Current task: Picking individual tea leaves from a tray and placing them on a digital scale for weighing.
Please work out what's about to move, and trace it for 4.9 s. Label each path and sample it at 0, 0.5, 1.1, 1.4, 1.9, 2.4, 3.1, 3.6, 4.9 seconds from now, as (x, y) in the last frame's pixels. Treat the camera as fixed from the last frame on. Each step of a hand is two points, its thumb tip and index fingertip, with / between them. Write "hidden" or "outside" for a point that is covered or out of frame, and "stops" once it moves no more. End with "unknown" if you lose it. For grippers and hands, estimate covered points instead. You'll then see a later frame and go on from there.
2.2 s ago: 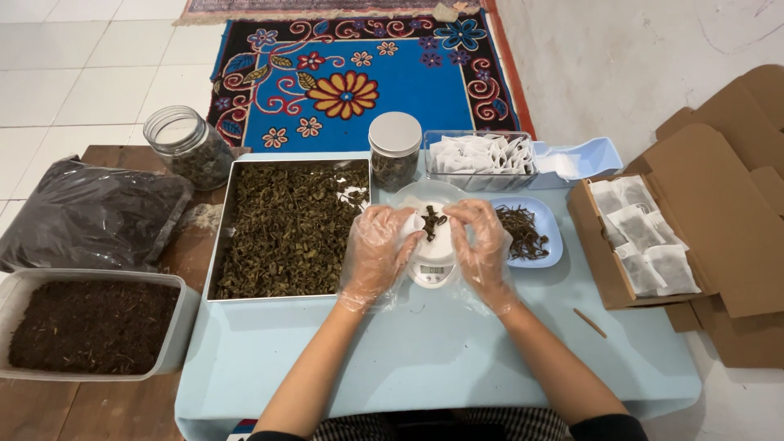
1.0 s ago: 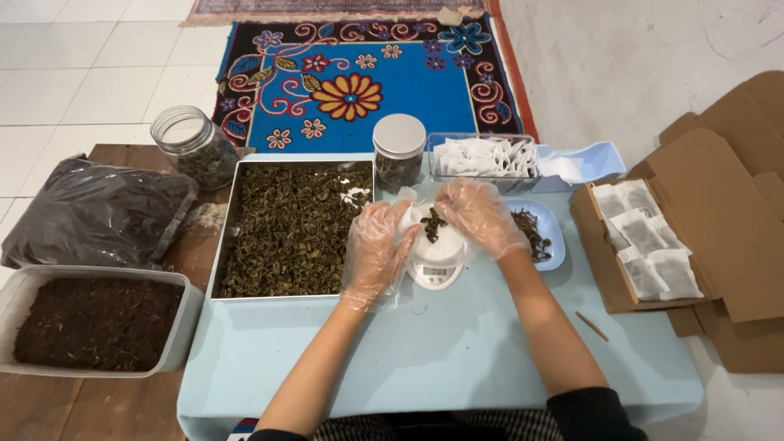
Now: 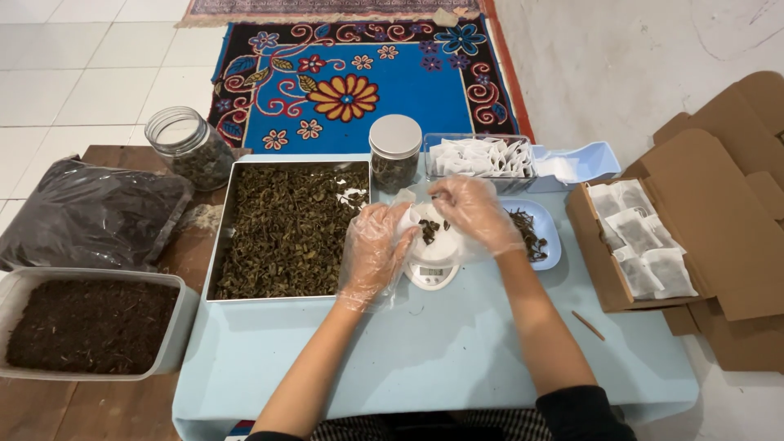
pinch of dried tea leaves: (434, 197) (429, 203) (413, 205) (413, 208) (409, 213) (403, 215) (405, 221) (409, 220) (415, 220)
left hand: (416, 229)/(411, 205) (417, 230)/(410, 206) (416, 229)/(410, 207) (417, 231)/(409, 208) (415, 232)/(407, 209) (412, 235)/(401, 220) (417, 237)/(405, 213) (425, 247)/(415, 209) (403, 219)/(400, 221)
right hand: (435, 203)/(429, 195) (425, 211)/(421, 200) (412, 215)/(417, 204) (406, 213)/(408, 199) (407, 219)/(415, 210) (400, 224)/(402, 214) (405, 225)/(407, 215) (410, 232)/(408, 225) (410, 225)/(411, 216)

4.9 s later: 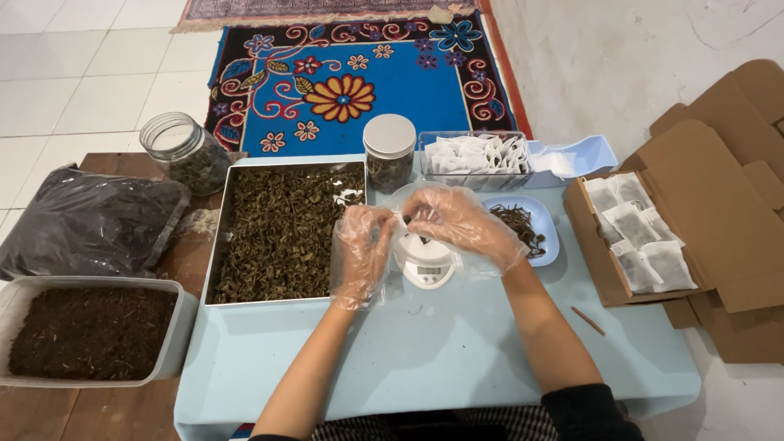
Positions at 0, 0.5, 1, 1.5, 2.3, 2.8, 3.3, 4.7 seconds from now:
right hand: (402, 225)/(403, 216) (403, 218)/(403, 211) (400, 223)/(396, 209) (408, 222)/(406, 221) (412, 242)/(402, 239) (439, 225)/(438, 216) (440, 231)/(440, 213) (443, 221)/(445, 220)

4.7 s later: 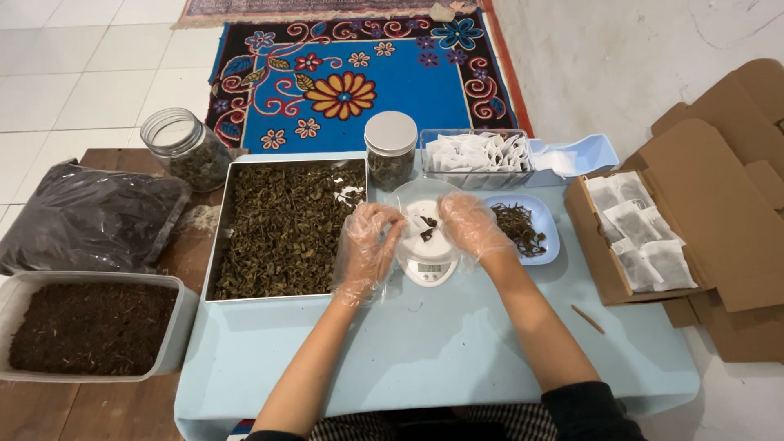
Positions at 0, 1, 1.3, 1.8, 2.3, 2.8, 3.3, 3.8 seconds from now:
right hand: (445, 219)/(447, 218) (441, 218)/(444, 216) (443, 218)/(446, 218) (447, 216)/(448, 221) (419, 216)/(421, 205) (412, 219)/(414, 209) (409, 219)/(410, 212) (406, 224)/(409, 216)

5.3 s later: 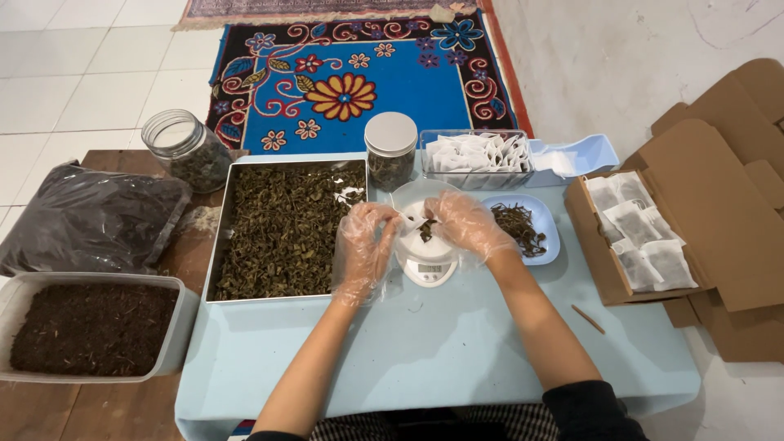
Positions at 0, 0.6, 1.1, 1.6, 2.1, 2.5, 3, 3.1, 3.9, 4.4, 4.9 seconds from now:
dried tea leaf with stem: hidden hidden hidden hidden hidden hidden hidden (423, 227) (420, 224) (421, 223) (428, 210)
right hand: (432, 231)/(431, 212) (426, 211)/(425, 207) (414, 220)/(410, 213) (410, 224)/(408, 218) (415, 229)/(415, 227) (417, 223)/(415, 222) (417, 213)/(413, 217) (424, 196)/(418, 199) (423, 228)/(420, 213) (422, 225)/(422, 213) (429, 212)/(426, 208)

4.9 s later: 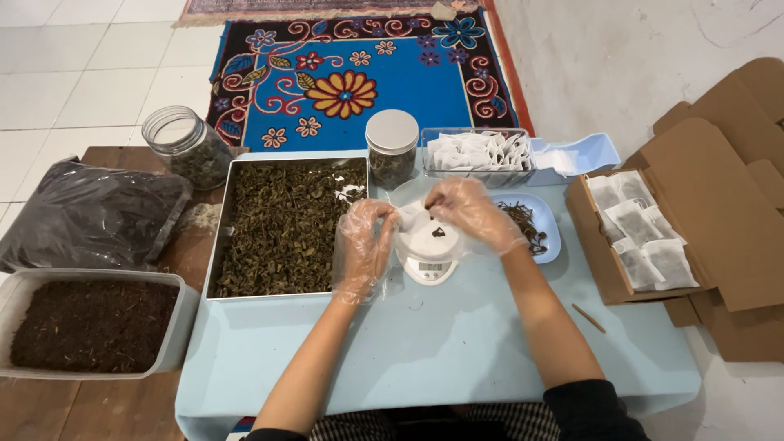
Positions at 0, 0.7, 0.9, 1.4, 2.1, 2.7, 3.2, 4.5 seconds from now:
dried tea leaf with stem: (429, 208) (415, 205) (413, 208) (410, 211) stops
right hand: (430, 210)/(427, 205) (413, 207)/(413, 193) (411, 209)/(413, 195) (409, 213)/(413, 202) (408, 216)/(407, 205) (409, 217)/(405, 208) (416, 213)/(405, 210) (415, 208)/(416, 204)

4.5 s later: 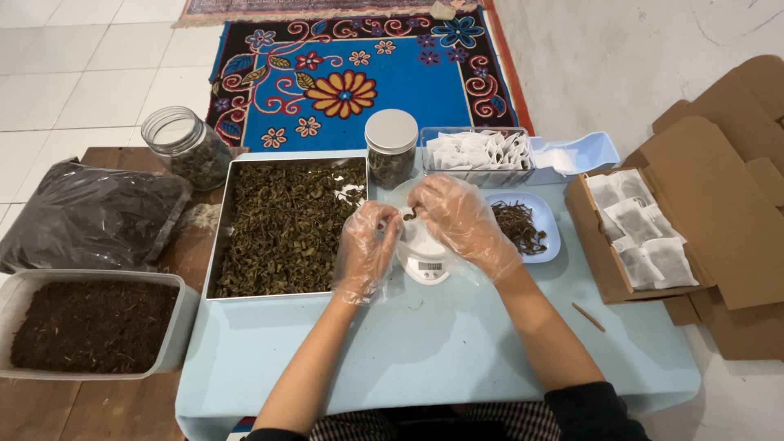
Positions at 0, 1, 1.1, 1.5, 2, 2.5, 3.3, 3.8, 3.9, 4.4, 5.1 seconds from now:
white tea bag pouch: (407, 224) (405, 226) (405, 226) (406, 223) (405, 219) (415, 231) (415, 236) stops
dried tea leaf with stem: (409, 216) (406, 219) (406, 219) (414, 210) (419, 208) (431, 224) (422, 229) (419, 230) (421, 231) (421, 230) hidden
left hand: (400, 216)/(396, 218) (401, 217)/(398, 220) (401, 217)/(399, 221) (400, 216)/(397, 220) (400, 218)/(396, 220) (409, 226)/(406, 224) stops
right hand: (413, 208)/(414, 204) (411, 217)/(405, 213) (409, 218)/(403, 215) (415, 209)/(414, 206) (421, 211)/(414, 200) (435, 225)/(441, 222) (427, 231)/(429, 231) (423, 235)/(419, 228) (424, 235)/(419, 231) (424, 240)/(423, 228) (428, 239)/(416, 233)

